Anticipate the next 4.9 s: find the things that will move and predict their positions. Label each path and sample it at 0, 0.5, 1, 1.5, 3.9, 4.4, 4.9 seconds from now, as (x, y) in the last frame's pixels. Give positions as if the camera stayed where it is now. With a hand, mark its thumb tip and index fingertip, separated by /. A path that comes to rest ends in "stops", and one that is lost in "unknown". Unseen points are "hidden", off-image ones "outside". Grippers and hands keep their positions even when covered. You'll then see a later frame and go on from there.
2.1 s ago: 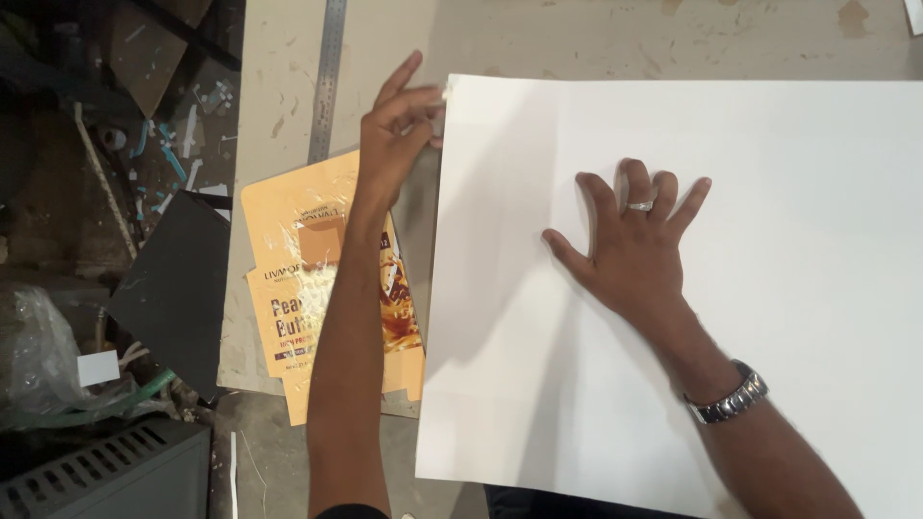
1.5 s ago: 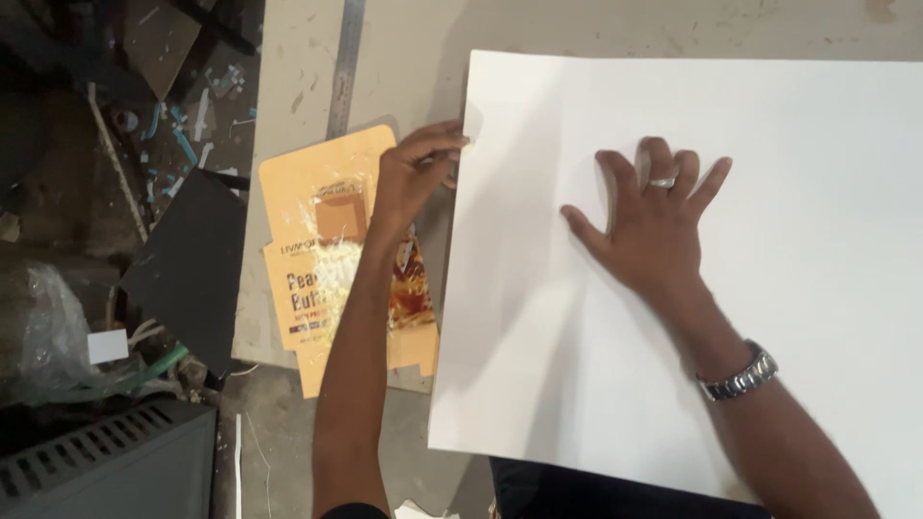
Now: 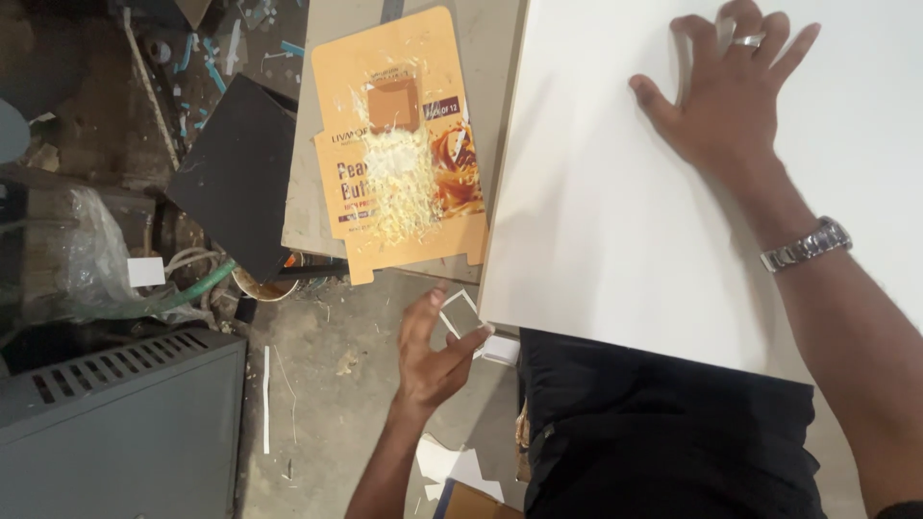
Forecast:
left hand: (461, 324)/(487, 326) (450, 221)/(476, 178) outside (478, 92)/(498, 85) (415, 207)/(400, 190) (416, 239)/(416, 211) (455, 236)/(440, 193)
right hand: (637, 88)/(687, 28) (628, 77)/(678, 16) (621, 81)/(669, 19) (614, 84)/(660, 20) unknown

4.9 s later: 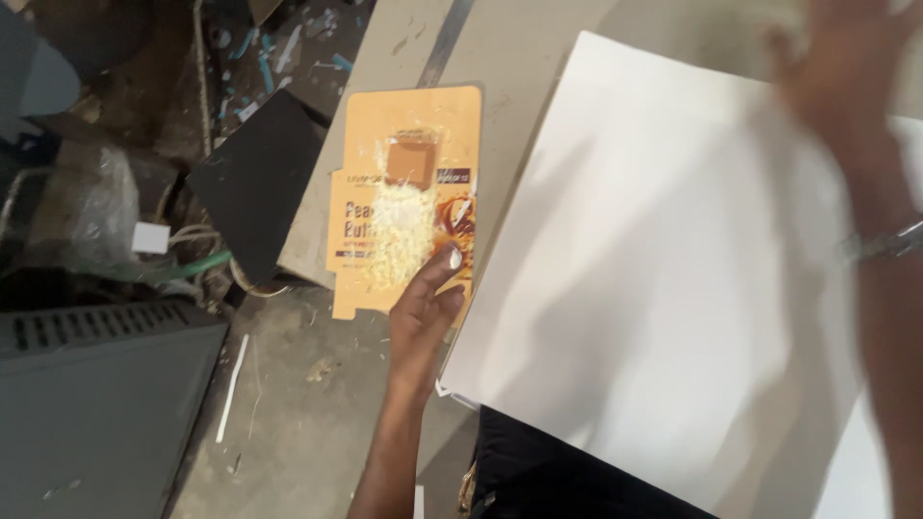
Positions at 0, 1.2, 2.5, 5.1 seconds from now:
left hand: (457, 301)/(453, 259) (562, 74)/(572, 34) (560, 60)/(576, 36) (425, 299)/(448, 281)

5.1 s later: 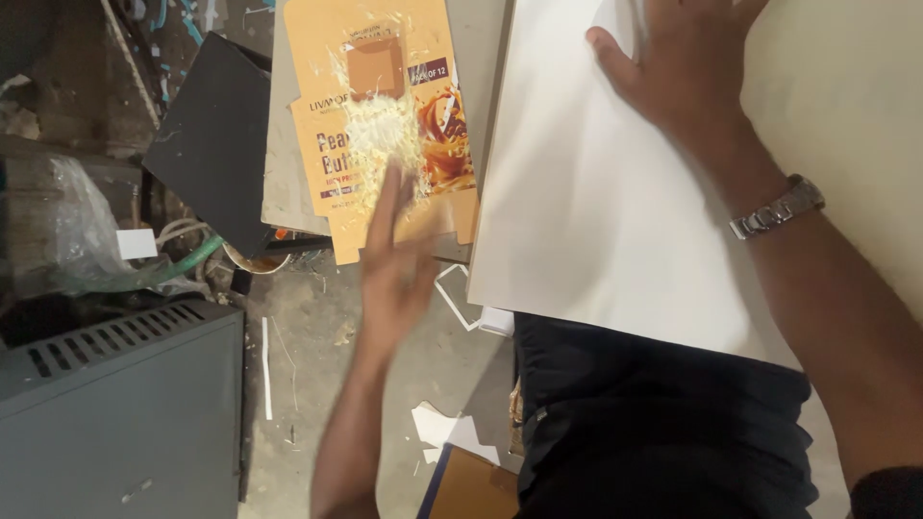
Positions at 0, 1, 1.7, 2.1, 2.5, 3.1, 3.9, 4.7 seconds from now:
large white folded sheet with black pattern: (736, 159) (736, 159) (736, 159) (765, 141) (787, 112) outside outside outside
left hand: (430, 249)/(450, 220) (490, 34)/(532, 29) (496, 353)/(492, 346) (622, 352)/(615, 255) (634, 352)/(603, 259) (641, 354)/(621, 353) (645, 264)/(633, 227) (638, 265)/(621, 228)
right hand: (611, 44)/outside (637, 38)/(642, 26) (656, 43)/(654, 36) (675, 123)/(679, 107) (704, 386)/(710, 283) outside outside outside

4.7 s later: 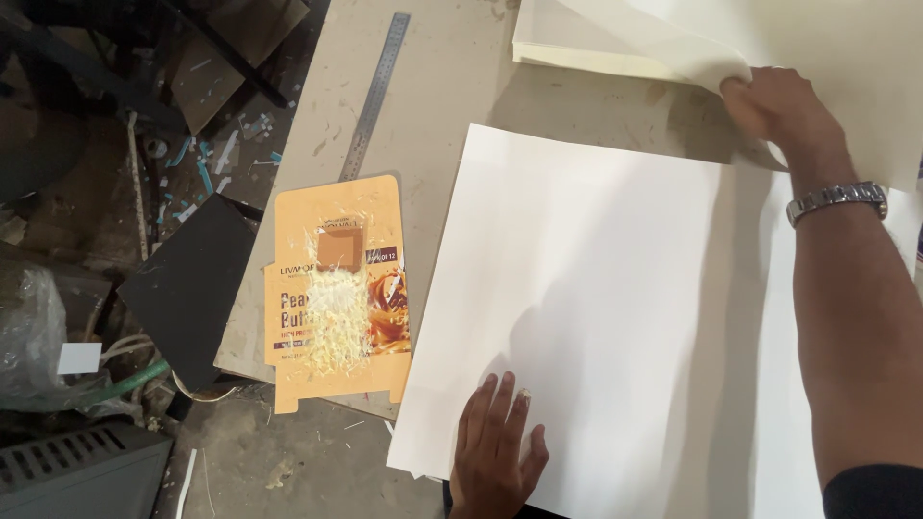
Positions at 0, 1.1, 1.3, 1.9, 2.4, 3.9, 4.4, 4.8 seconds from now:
large white folded sheet with black pattern: (793, 58) (770, 56) (717, 57) (694, 106) (694, 106) hidden hidden hidden
left hand: (539, 429)/(522, 395) (538, 424)/(520, 390) (540, 423)/(517, 390) (533, 413)/(494, 359) (379, 305)/(363, 276) (366, 352)/(362, 340) (432, 245)/(441, 209) (462, 145)/(474, 124)
right hand: (731, 84)/(746, 93) (714, 98)/(711, 83) (696, 114)/(701, 80) (532, 297)/(537, 252) (526, 298)/(535, 248) (520, 290)/(516, 242) (505, 279)/(534, 226) (527, 264)/(542, 224)

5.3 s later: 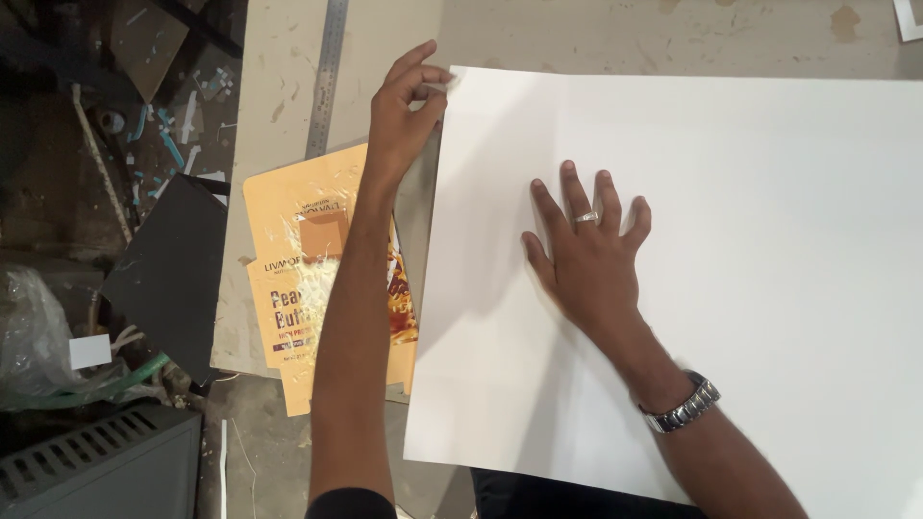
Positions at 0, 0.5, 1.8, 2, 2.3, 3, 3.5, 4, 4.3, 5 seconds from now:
left hand: (440, 100)/(449, 79) (447, 96)/(461, 69) (419, 334)/(433, 322) (417, 381)/(428, 374) (414, 439)/(427, 434) (397, 449)/(416, 450) (383, 442)/(409, 440) (393, 192)/(430, 147) (412, 113)/(450, 68) (407, 290)/(431, 277)
right hand: (528, 238)/(539, 186) (531, 239)/(543, 186) (542, 236)/(565, 188) (540, 236)/(565, 192) (548, 230)/(567, 188) (549, 233)/(567, 186) (545, 231)/(560, 184) (551, 217)/(567, 176) (547, 225)/(564, 185) (552, 227)/(567, 190)

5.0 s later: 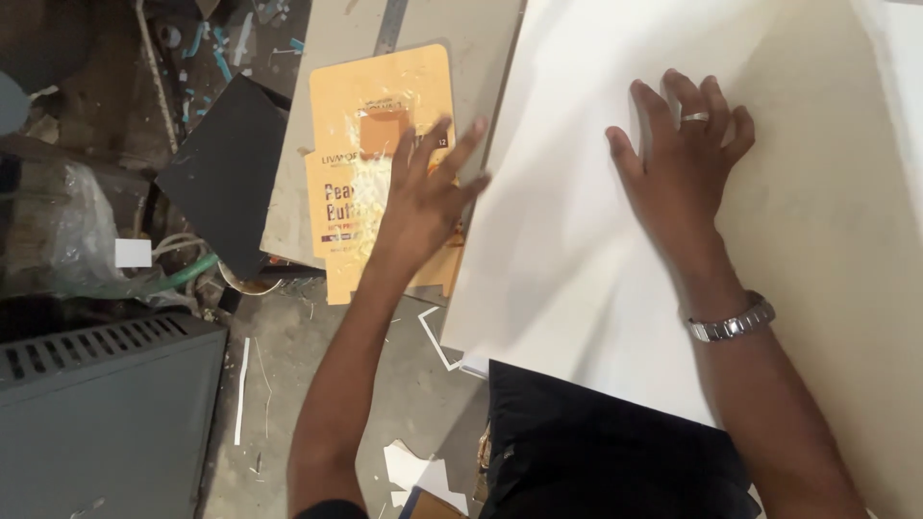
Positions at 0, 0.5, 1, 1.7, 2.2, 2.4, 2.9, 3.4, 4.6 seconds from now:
large white folded sheet with black pattern: (714, 202) (714, 202) (741, 216) (697, 229) (865, 11) outside outside outside outside
left hand: (457, 192)/(484, 179) (435, 374)/(449, 357) (560, 400)/(580, 307) (590, 385)/(553, 308) (608, 378)/(574, 352) (608, 366)/(579, 326) (596, 346)/(565, 302) (582, 335)/(553, 294) (568, 330)/(564, 306)
right hand: (617, 139)/(640, 98) (620, 143)/(645, 100) (648, 227)/(648, 180) (697, 398)/(663, 312) (784, 204)/(789, 140) (794, 163)/(827, 95) (809, 63)/(821, 5) (816, 9)/outside outside

